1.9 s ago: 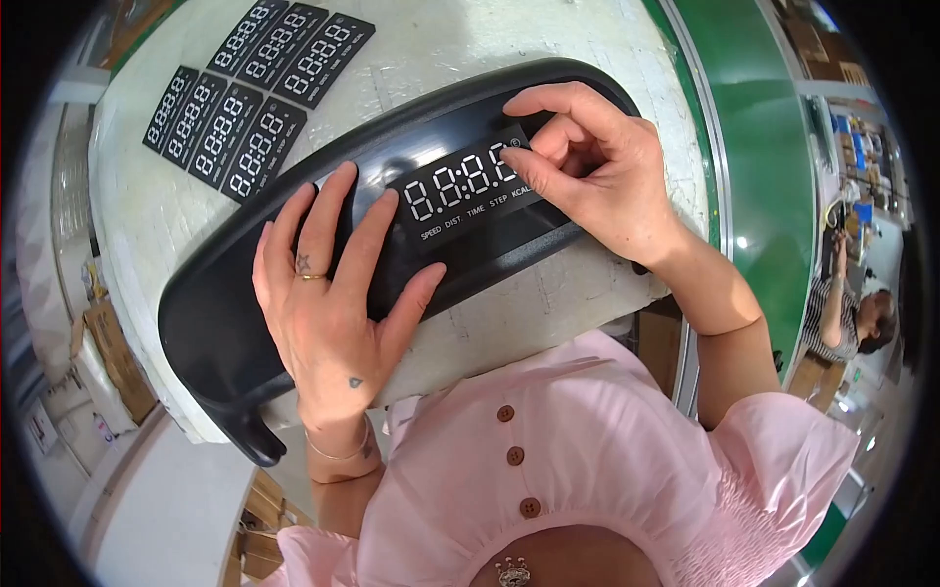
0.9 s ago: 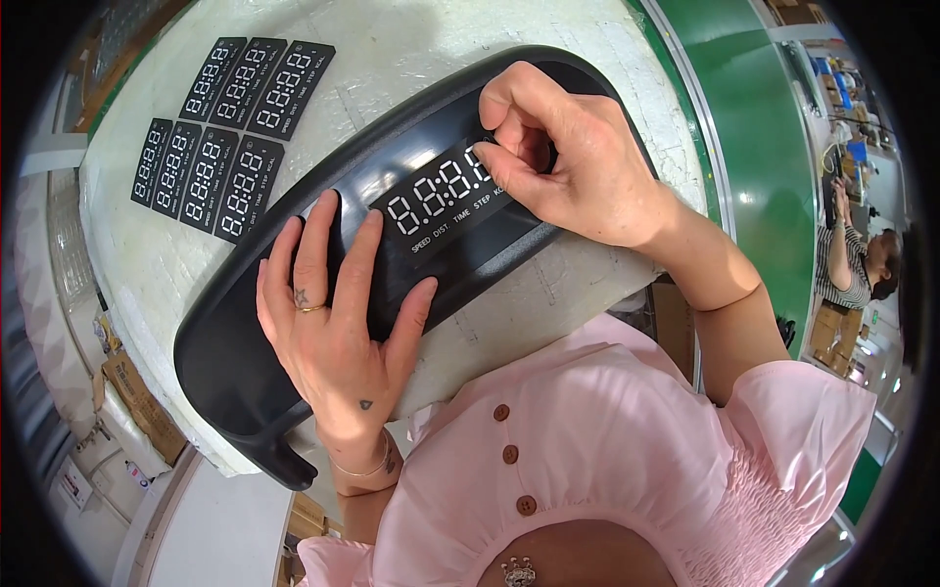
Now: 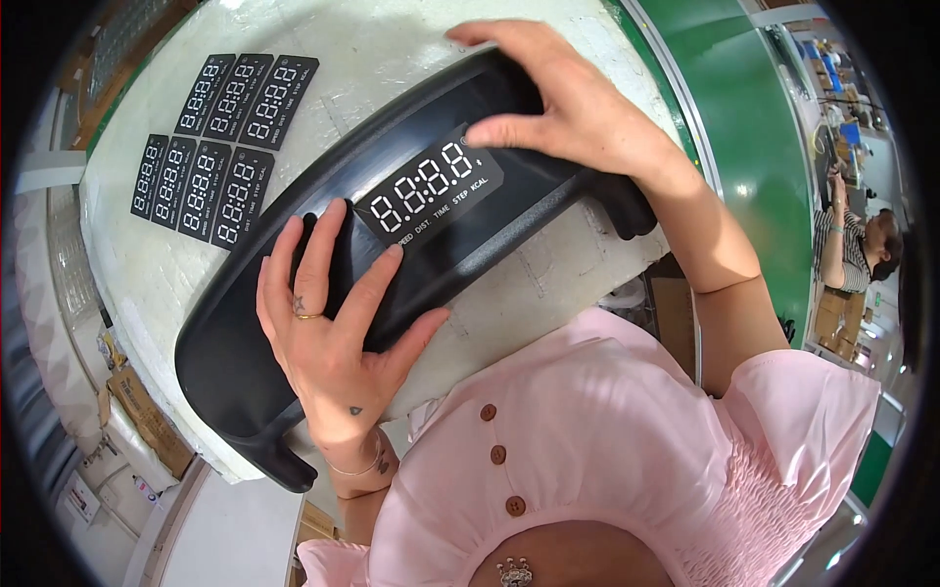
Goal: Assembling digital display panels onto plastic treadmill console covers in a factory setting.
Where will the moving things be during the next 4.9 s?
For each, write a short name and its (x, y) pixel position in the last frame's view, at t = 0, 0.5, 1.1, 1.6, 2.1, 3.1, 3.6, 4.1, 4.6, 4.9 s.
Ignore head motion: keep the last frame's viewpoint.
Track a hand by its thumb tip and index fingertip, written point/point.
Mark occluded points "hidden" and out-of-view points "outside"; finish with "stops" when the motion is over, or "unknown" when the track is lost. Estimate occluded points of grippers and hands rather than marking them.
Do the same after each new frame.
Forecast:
black plastic console cover: (408, 235) (363, 239) (478, 136) (508, 113) (377, 195) (410, 202) (637, 33) outside outside outside
left hand: (431, 313)/(393, 255) (364, 323)/(327, 286) (471, 284)/(456, 217) (704, 361)/(708, 299) (404, 354)/(381, 348) (322, 214)/(305, 199) (334, 236)/(324, 216) (471, 427)/(461, 417) (369, 296)/(377, 256) (279, 64)/(209, 49)
right hand: (475, 111)/(472, 26) (328, 306)/(256, 218) (290, 237)/(266, 159) (258, 181)/(260, 134) (295, 205)/(319, 159) (305, 233)/(310, 181) (465, 153)/outside (731, 20)/(755, 18) outside (266, 42)/(244, 13)

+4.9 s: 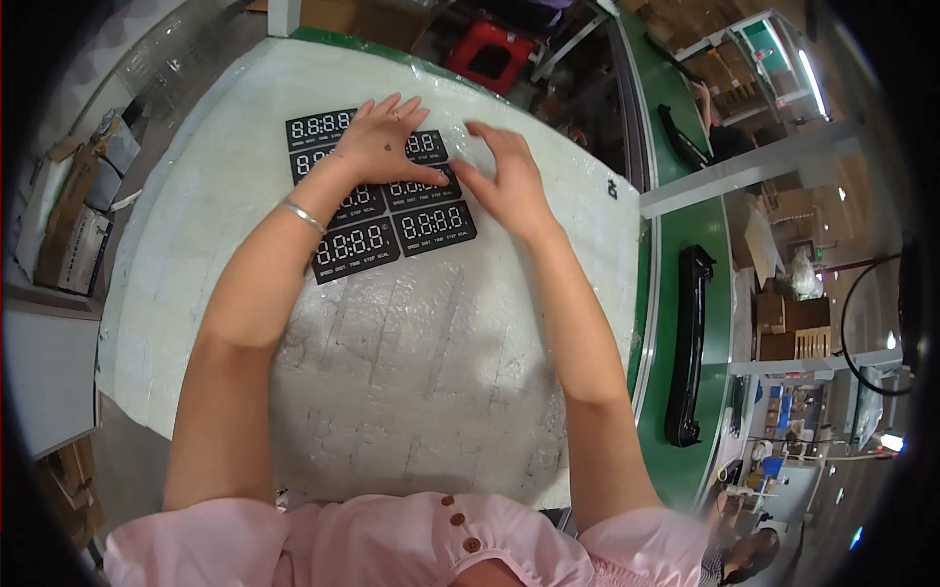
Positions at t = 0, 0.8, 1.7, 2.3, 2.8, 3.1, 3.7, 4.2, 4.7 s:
left hand: (439, 182)/(420, 106) (422, 160)/(412, 123) (420, 130)/(415, 128) (422, 152)/(423, 134) (424, 157)/(425, 134) (422, 162)/(427, 131) (427, 179)/(430, 114) (422, 175)/(424, 129) (409, 152)/(410, 142)
right hand: (454, 163)/(468, 125) (435, 150)/(439, 131) (440, 138)/(444, 127) (432, 143)/(438, 119) (434, 148)/(441, 133) (436, 155)/(441, 142) (428, 176)/(439, 132) (427, 157)/(432, 142) (425, 141)/(432, 122)

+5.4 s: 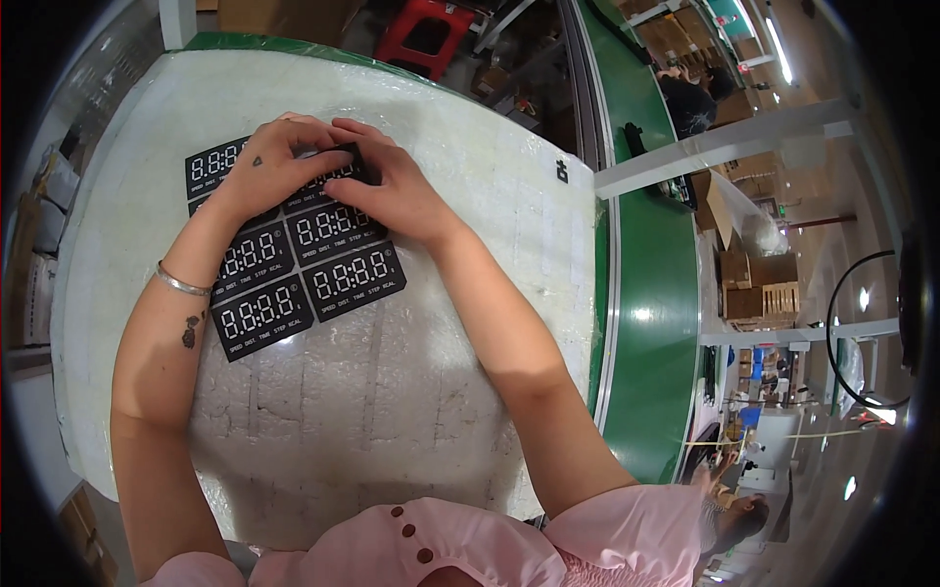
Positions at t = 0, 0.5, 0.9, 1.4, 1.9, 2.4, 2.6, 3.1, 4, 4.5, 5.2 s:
black digital display panel: (326, 170) (328, 172) (325, 171) (324, 157) (320, 159) (449, 75) (460, 89) (448, 90) (435, 93) (432, 94) (428, 98)
left hand: (338, 158)/(336, 150) (342, 155)/(332, 155) (341, 156)/(335, 150) (334, 162)/(328, 152) (332, 169)/(328, 149) (329, 178)/(327, 144) (329, 171)/(328, 147) stops
right hand: (329, 188)/(326, 134) (367, 170)/(343, 125) (360, 174)/(330, 134) (352, 152)/(358, 151) (351, 155)/(356, 154) (482, 84)/(488, 81) (491, 109)/(489, 111) (486, 108)/(484, 110) (473, 110)/(474, 111) (469, 109)/(471, 110) (464, 110)/(465, 111)

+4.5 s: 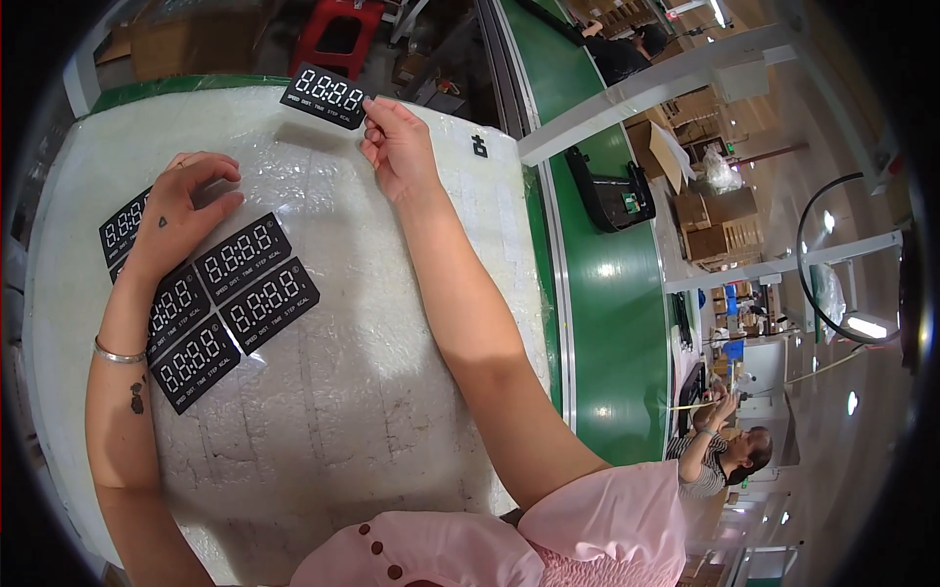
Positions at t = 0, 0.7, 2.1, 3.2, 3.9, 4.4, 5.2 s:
black plastic console cover: (611, 192) (611, 192) (611, 192) (611, 192) (698, 413) (533, 522) (360, 479)
black digital display panel: (326, 95) (323, 99) (316, 102) (582, 128) (743, 323) (698, 347) (520, 302)
right hand: (367, 101)/(370, 101) (362, 104)/(363, 104) (357, 104)/(356, 106) (535, 180)/(588, 165) (620, 377)/(719, 366) (681, 389)/(678, 350) (509, 372)/(523, 320)

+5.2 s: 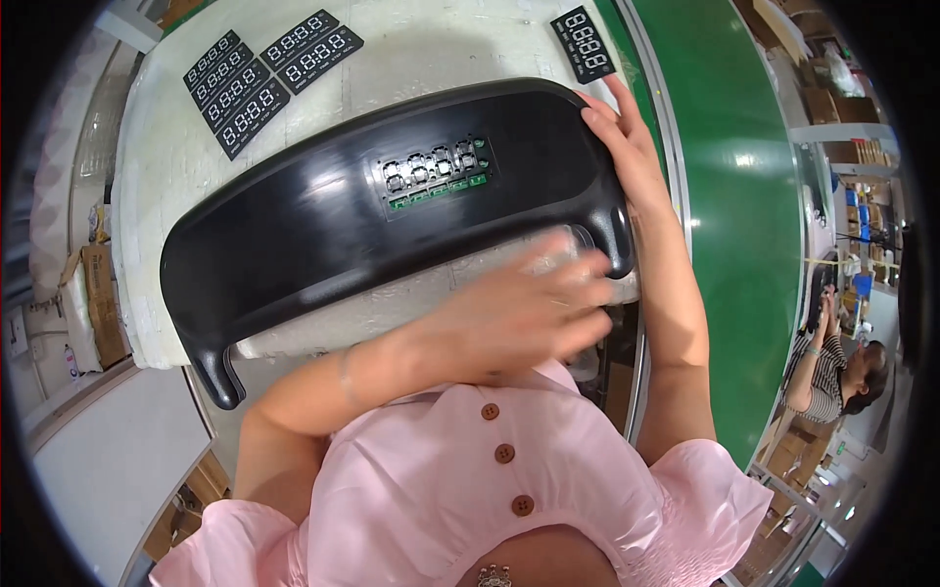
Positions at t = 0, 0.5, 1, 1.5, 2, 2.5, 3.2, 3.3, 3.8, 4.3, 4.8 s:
black plastic console cover: (397, 205) (390, 212) (384, 191) (359, 192) (341, 200) (336, 202) stops
black digital display panel: (583, 44) (630, 54) (607, 61) (564, 89) (441, 122) (437, 173) (444, 173) (444, 173) (445, 169) (429, 171) (430, 170)
left hand: (546, 359)/(586, 325) (264, 296)/(279, 264) (397, 275)/(389, 169) (446, 305)/(461, 255) (361, 290)/(341, 162) (362, 289)/(345, 161) (356, 286)/(348, 156) (356, 287)/(348, 156) (354, 281)/(350, 149) (358, 288)/(351, 183) (361, 289)/(355, 179)
right hand: (583, 109)/(603, 79) (601, 156)/(641, 101) (574, 154)/(622, 99) (622, 122)/(636, 100) (501, 121)/(506, 68) (491, 169)/(486, 128) stops

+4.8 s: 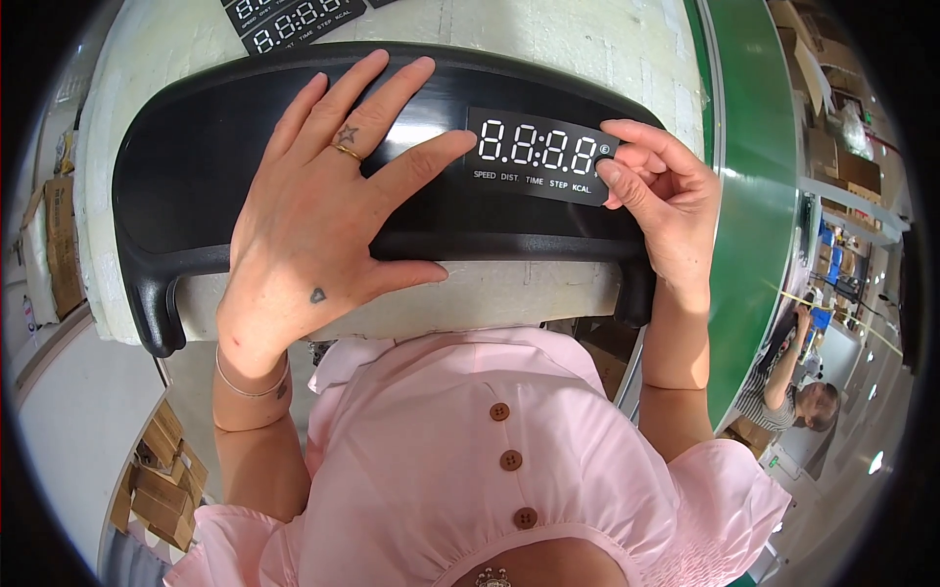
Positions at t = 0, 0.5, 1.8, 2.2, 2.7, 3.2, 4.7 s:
black plastic console cover: (404, 161) (410, 161) (439, 166) (442, 164) (445, 167) (444, 166) (418, 173)
black digital display panel: (539, 156) (534, 158) (525, 166) (528, 168) (524, 169) stops
left hand: (424, 274)/(449, 141) (420, 277)/(449, 134) (420, 264)/(457, 124) (421, 263)/(456, 123) (444, 267)/(452, 125) (445, 270)/(450, 126) (455, 256)/(432, 140)
right hand: (597, 168)/(604, 122) (595, 171)/(599, 125) (574, 163)/(583, 125) (577, 163)/(591, 125) (574, 165)/(586, 129) (573, 168)/(588, 131) (492, 119)/(513, 73)

